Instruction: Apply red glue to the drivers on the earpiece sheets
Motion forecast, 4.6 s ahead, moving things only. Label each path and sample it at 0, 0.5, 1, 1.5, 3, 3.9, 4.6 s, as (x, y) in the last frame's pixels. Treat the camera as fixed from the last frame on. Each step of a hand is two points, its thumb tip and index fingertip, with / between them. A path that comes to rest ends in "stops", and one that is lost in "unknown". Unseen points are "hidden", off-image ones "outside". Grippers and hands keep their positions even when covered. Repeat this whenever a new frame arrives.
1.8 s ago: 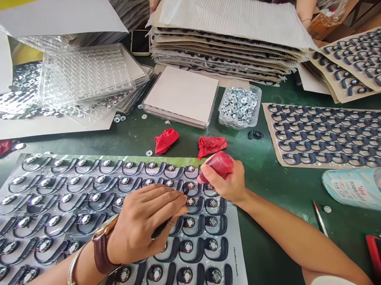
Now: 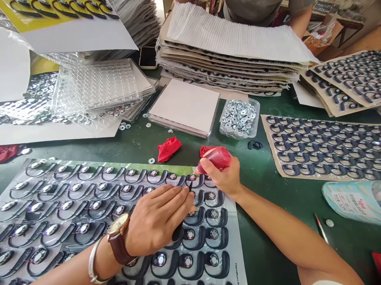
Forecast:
red glue bottle: (215, 160) (215, 157) (218, 158) (215, 161) outside outside outside
black tweezers: (183, 212) (180, 210) (170, 192) (168, 171) outside outside outside
left hand: (190, 209)/(197, 200) (188, 205)/(197, 197) (181, 188)/(189, 189) (181, 173)/(183, 173) outside outside outside
right hand: (201, 160)/(203, 170) (201, 157)/(203, 169) (205, 157)/(206, 170) (201, 163)/(203, 173) outside outside outside

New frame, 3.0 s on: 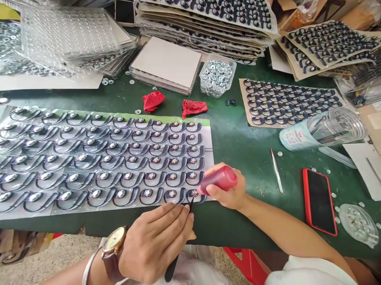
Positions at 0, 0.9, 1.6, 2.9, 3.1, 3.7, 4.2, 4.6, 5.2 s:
red glue bottle: (219, 180) (221, 177) (224, 175) (216, 157) (214, 158) (215, 155) (219, 155) (215, 158) (217, 138)
black tweezers: (181, 239) (183, 238) (178, 231) (179, 207) (180, 206) (176, 201) (172, 184) (170, 169) (176, 179)
left hand: (187, 235)/(194, 220) (187, 235)/(196, 219) (186, 221)/(196, 213) (188, 200)/(192, 192) (188, 201)/(193, 192) (184, 193)/(193, 188) (181, 180)/(191, 179) (181, 168)/(188, 171) (182, 175)/(191, 170)
right hand: (204, 188)/(207, 178) (205, 184)/(208, 175) (207, 179)/(211, 178) (200, 163)/(204, 156) (198, 165)/(202, 158) (199, 160)/(204, 156) (203, 158)/(207, 158) (199, 164)/(204, 161) (203, 141)/(206, 142)

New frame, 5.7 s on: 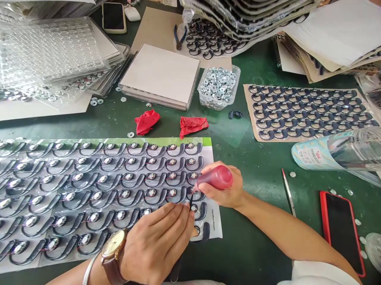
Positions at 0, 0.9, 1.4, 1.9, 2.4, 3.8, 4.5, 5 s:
red glue bottle: (216, 178) (220, 172) (218, 176) (218, 175) (215, 175) (220, 166) (203, 176) (204, 176)
black tweezers: (183, 236) (180, 231) (170, 214) (163, 200) (161, 197) (129, 259) (164, 236) (163, 236)
left hand: (189, 238)/(195, 220) (187, 223)/(196, 214) (181, 208)/(191, 205) (178, 198)/(185, 199) (175, 196)/(183, 196) (138, 249)/(156, 235) (171, 235)/(180, 219) (172, 231)/(180, 217)
right hand: (198, 186)/(202, 176) (203, 177)/(208, 177) (201, 181)/(206, 179) (202, 182)/(206, 176) (199, 181)/(202, 180) (221, 162)/(209, 163) (187, 185)/(190, 176) (187, 183)/(192, 176)

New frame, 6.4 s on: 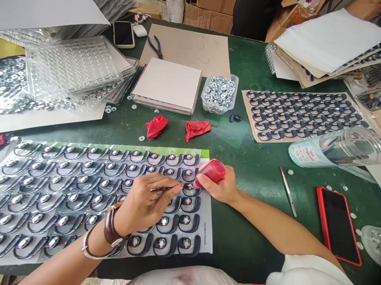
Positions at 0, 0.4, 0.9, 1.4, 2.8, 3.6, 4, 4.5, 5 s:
red glue bottle: (211, 173) (210, 174) (208, 156) (206, 156) (210, 153) (211, 138) (205, 139) stops
black tweezers: (164, 189) (164, 183) (174, 200) (182, 203) (174, 197) (167, 189) (180, 180) stops
left hand: (177, 188)/(183, 189) (176, 184)/(181, 184) (181, 198)/(187, 189) (186, 205)/(191, 193) (179, 193)/(189, 186) (175, 180)/(185, 174) (184, 180)/(190, 172) (187, 181)/(191, 172) (187, 180)/(191, 172)
right hand: (197, 177)/(199, 182) (196, 180)/(200, 177) (195, 161)/(198, 157) (193, 162)/(196, 158) (198, 154)/(201, 163) (199, 141)/(203, 144) (193, 140)/(197, 145) (195, 139)/(198, 144) (194, 137)/(198, 144)

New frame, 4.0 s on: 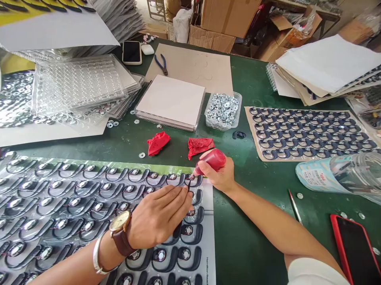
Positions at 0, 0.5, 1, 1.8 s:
black tweezers: (183, 208) (183, 209) (184, 209) (171, 198)
left hand: (187, 209)/(193, 198) (190, 209)/(195, 198) (191, 208)/(195, 198) (181, 192)/(191, 189)

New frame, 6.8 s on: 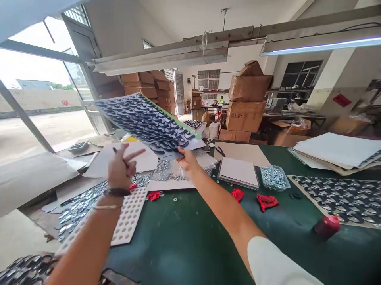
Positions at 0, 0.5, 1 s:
black tweezers: (121, 158) (179, 200) (232, 205)
left hand: (126, 147)/(134, 148) (189, 196)/(183, 181) (240, 208)/(239, 202)

